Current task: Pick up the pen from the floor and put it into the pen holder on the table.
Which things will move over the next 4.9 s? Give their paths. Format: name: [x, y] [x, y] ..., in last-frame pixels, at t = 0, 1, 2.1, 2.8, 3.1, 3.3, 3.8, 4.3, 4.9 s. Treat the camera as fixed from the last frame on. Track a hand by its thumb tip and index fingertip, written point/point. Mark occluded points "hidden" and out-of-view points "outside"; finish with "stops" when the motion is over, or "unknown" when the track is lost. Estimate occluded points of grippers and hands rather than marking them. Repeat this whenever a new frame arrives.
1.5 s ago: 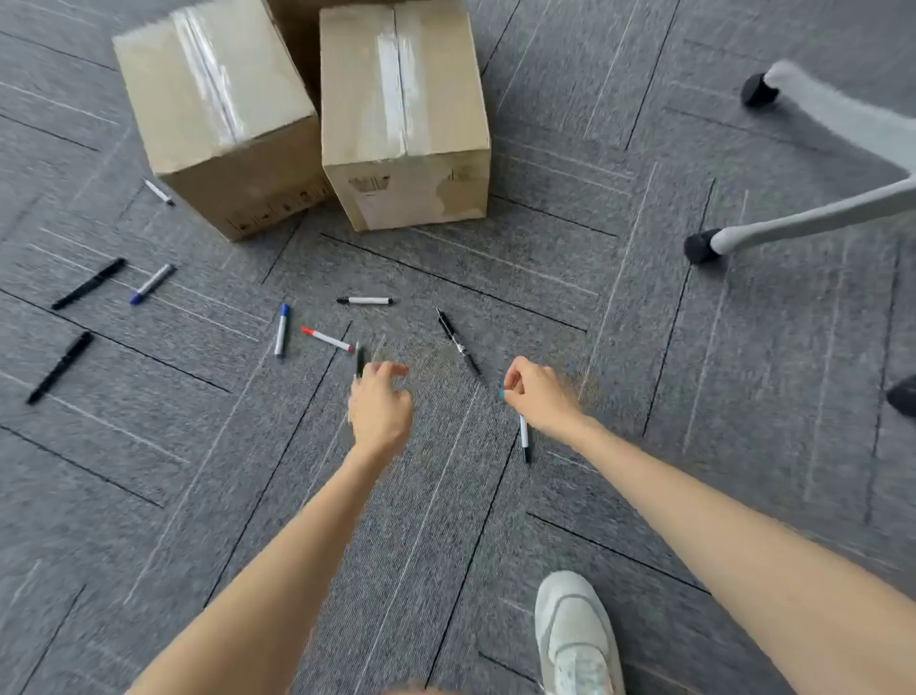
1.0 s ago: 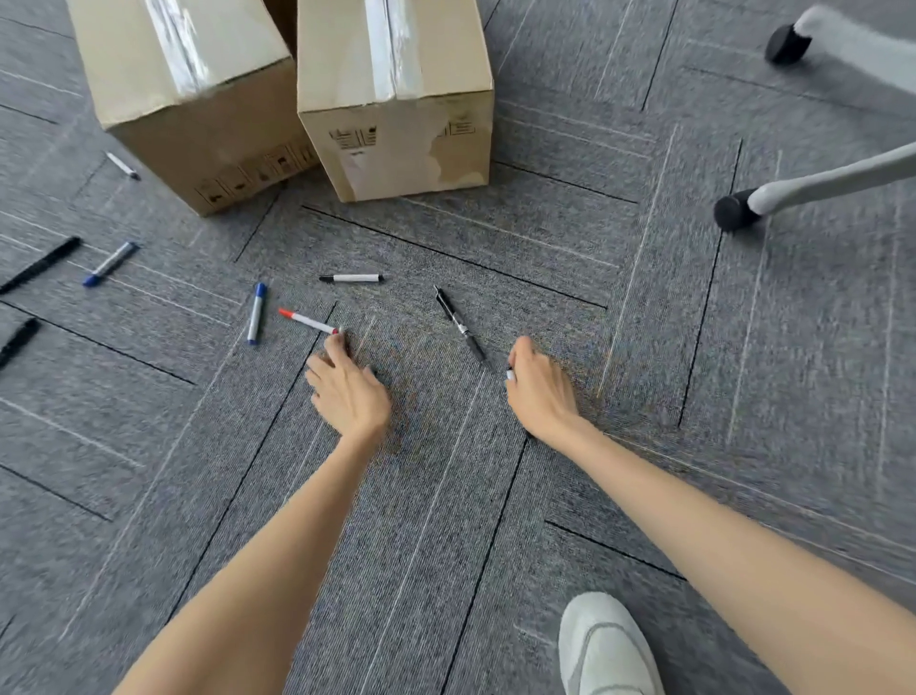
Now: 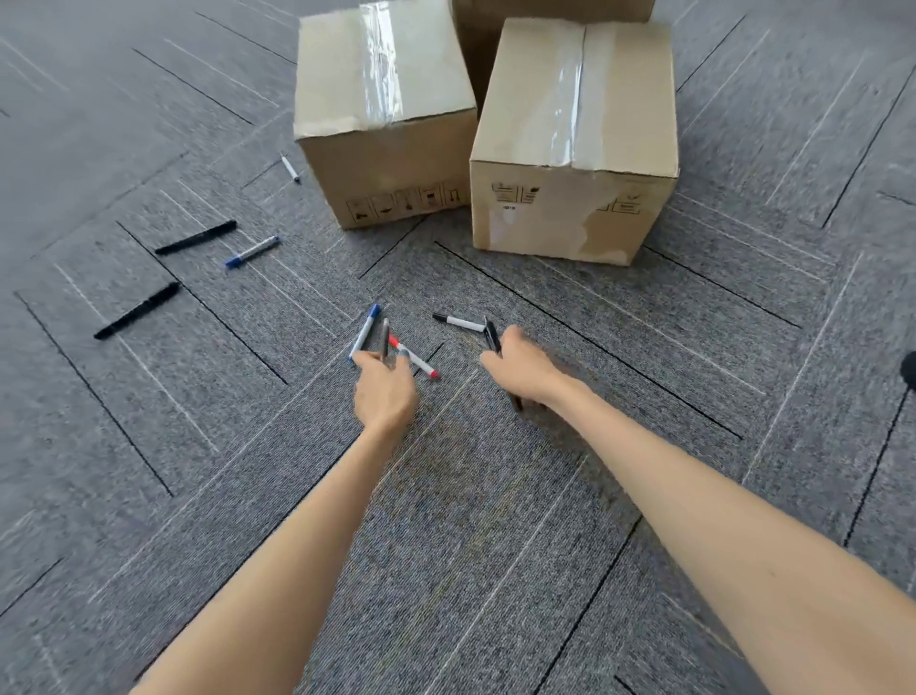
gray pen: [384, 340] [354, 297] hidden hidden outside outside [142, 247] [162, 257] [183, 196]
white marker with blue cap: [365, 331] [368, 320] hidden hidden outside outside [153, 258] [172, 266] [193, 209]
white marker with red cap: [414, 358] hidden hidden hidden hidden outside hidden hidden hidden
black click pen: [499, 355] [435, 344] hidden hidden outside outside [218, 234] [228, 227] [248, 162]
long black marker: [137, 311] [137, 311] [137, 311] hidden hidden hidden [137, 307] [168, 276] [189, 221]
long black marker: [196, 238] [196, 238] [196, 238] [196, 238] [196, 238] [196, 238] [196, 238] [196, 238] [215, 230]
left hand: [398, 353]/[379, 357] [346, 316]/[345, 321] unknown
right hand: [485, 351]/[504, 335] [431, 353]/[445, 365] unknown

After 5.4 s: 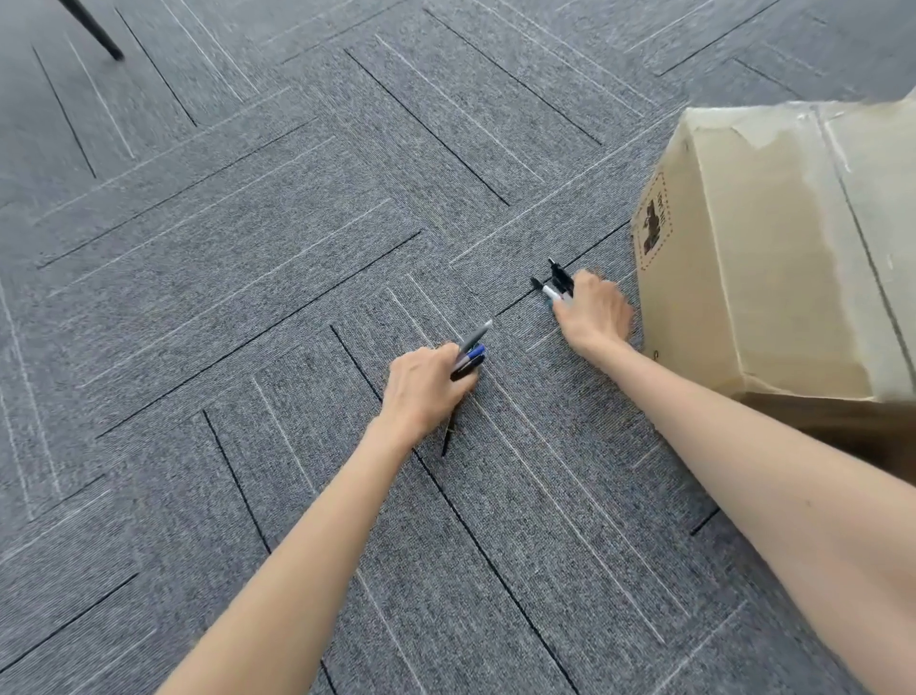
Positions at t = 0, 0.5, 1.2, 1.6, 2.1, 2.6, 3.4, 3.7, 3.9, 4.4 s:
gray pen: [475, 338] [460, 251] hidden hidden hidden hidden hidden hidden hidden hidden
white marker with blue cap: [474, 353] [466, 282] hidden hidden hidden hidden hidden hidden hidden hidden
long black marker: [467, 367] [437, 383] hidden hidden hidden hidden hidden hidden hidden hidden
long black marker: [451, 423] [463, 388] hidden hidden hidden hidden hidden hidden hidden hidden
left hand: [474, 362]/[455, 365] [474, 287]/[484, 314] unknown
right hand: [566, 294]/[577, 293] [551, 311]/[567, 337] unknown

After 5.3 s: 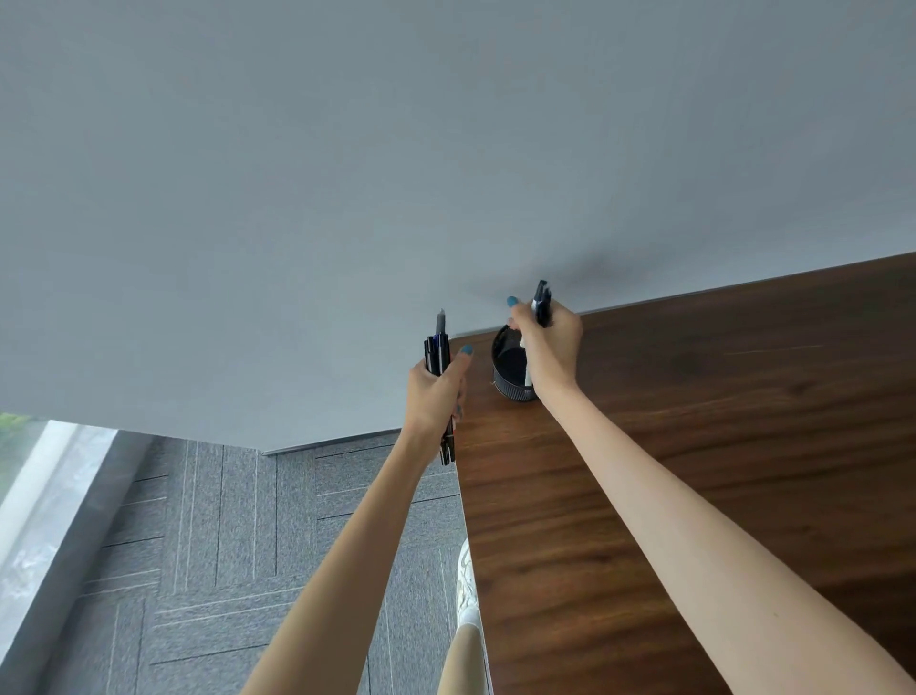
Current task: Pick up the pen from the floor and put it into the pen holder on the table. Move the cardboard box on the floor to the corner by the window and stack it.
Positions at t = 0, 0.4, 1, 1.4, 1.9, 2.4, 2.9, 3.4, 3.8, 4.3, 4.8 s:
black mesh pen holder: [512, 364] [512, 364] [512, 364] [512, 364] [524, 359] [520, 363] [562, 364] stops
gray pen: [441, 327] [461, 304] [503, 292] [527, 302] hidden hidden hidden hidden hidden hidden hidden
long black marker: [437, 398] [469, 377] [494, 326] [518, 333] hidden hidden hidden hidden hidden hidden hidden
long black marker: [448, 398] [479, 371] [502, 318] [528, 326] hidden hidden hidden hidden hidden hidden hidden
left hand: [470, 352]/[453, 382] [487, 328]/[489, 361] [513, 293]/[510, 333] [547, 307]/[532, 295] [560, 353]/[515, 295] [522, 400]/[502, 342] [567, 396]/[547, 341] [548, 492]/[536, 456] [480, 638]/[495, 632] outside outside
right hand: [512, 301]/[524, 334] [537, 325]/[526, 309] [556, 344]/[542, 331] [560, 346]/[544, 335] [555, 355]/[542, 336] [561, 361]/[544, 339] [611, 362]/[594, 344] [603, 470]/[587, 452] [549, 638]/[538, 619] outside outside

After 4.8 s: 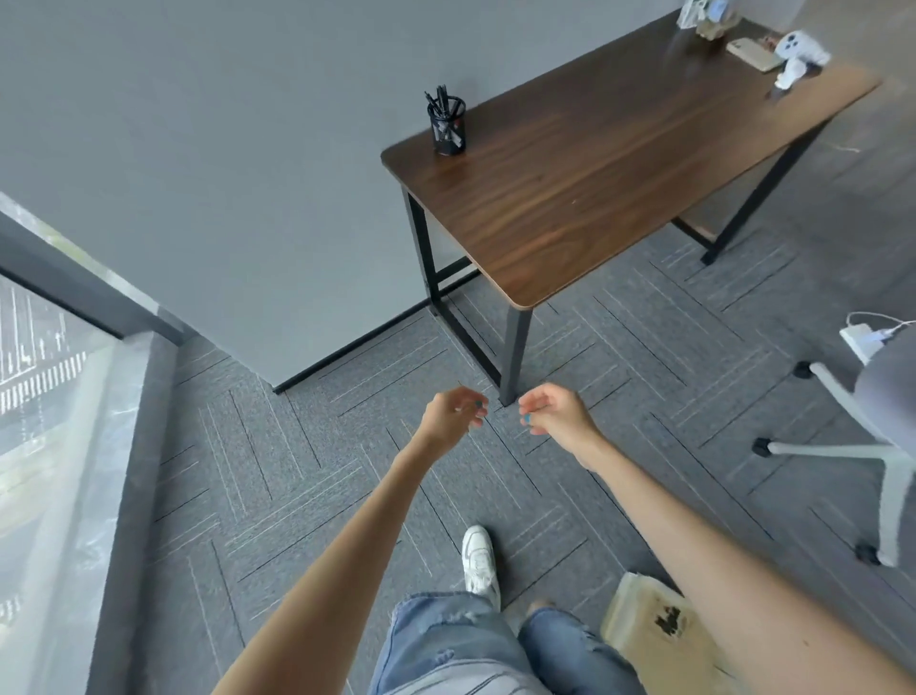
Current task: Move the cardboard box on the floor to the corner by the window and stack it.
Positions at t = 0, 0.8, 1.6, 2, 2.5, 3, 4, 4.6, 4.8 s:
left hand: [471, 404]/[482, 405] outside outside outside outside outside outside outside unknown
right hand: [531, 421]/[523, 408] outside outside outside outside outside outside outside outside

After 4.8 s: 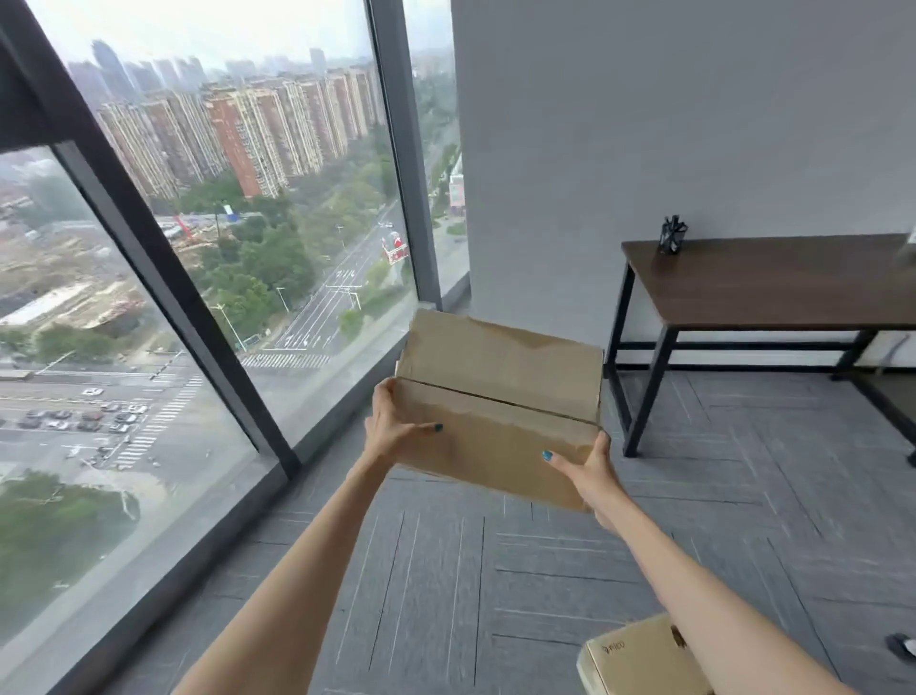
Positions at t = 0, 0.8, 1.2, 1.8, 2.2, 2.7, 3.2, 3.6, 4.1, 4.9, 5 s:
cardboard box with taped top: [495, 408] [418, 246] [405, 236] [408, 268] [427, 320] [431, 350] [430, 351] [432, 351] [436, 350] [444, 342] [447, 339]
left hand: [442, 426]/[399, 380] [377, 247]/[357, 231] [371, 235]/[356, 224] [383, 264]/[374, 251] [407, 323]/[400, 310] [417, 352]/[408, 343] [417, 350]/[408, 343] [408, 357]/[414, 349] [427, 361]/[424, 351] [433, 353]/[440, 342] [435, 349]/[443, 338]
right hand: [544, 449]/[601, 424] [443, 250]/[472, 240] [422, 245]/[454, 228] [421, 270]/[443, 261] [437, 318]/[452, 311] [444, 346]/[455, 334] [442, 355]/[447, 337] [455, 349]/[456, 341] [447, 350]/[451, 345] [454, 352]/[452, 339] [457, 349]/[454, 336]

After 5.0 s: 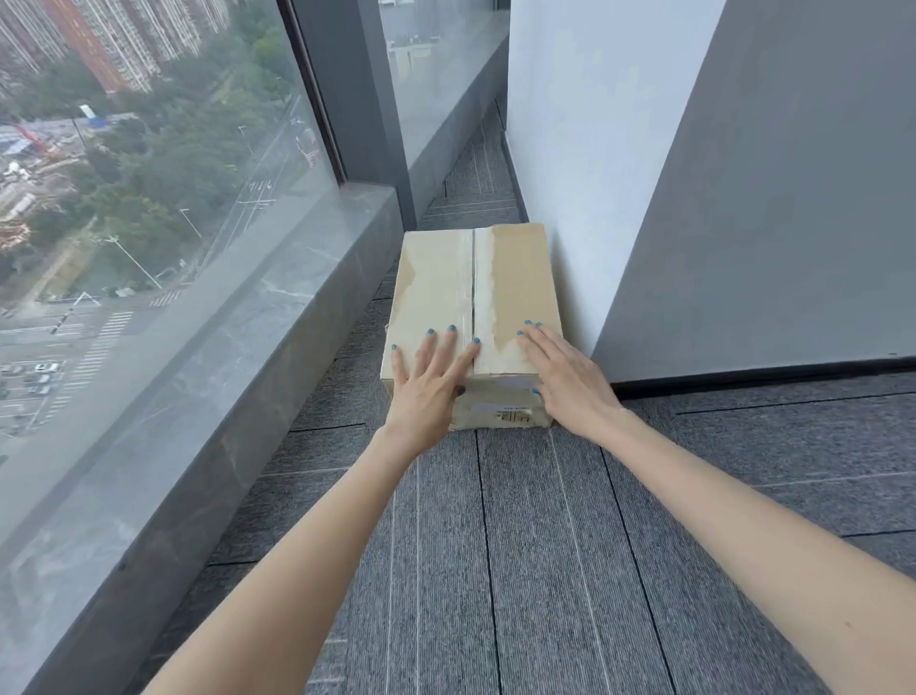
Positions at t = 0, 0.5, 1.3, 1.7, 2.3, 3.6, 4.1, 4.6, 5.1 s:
cardboard box with taped top: [472, 322] [481, 267] [475, 242] stops
left hand: [447, 385]/[474, 336] [480, 308]/[486, 268] [461, 287]/[460, 243] [443, 206]/[461, 197] unknown
right hand: [545, 380]/[524, 326] [544, 317]/[534, 257] [534, 289]/[523, 233] [550, 182]/[522, 172] unknown

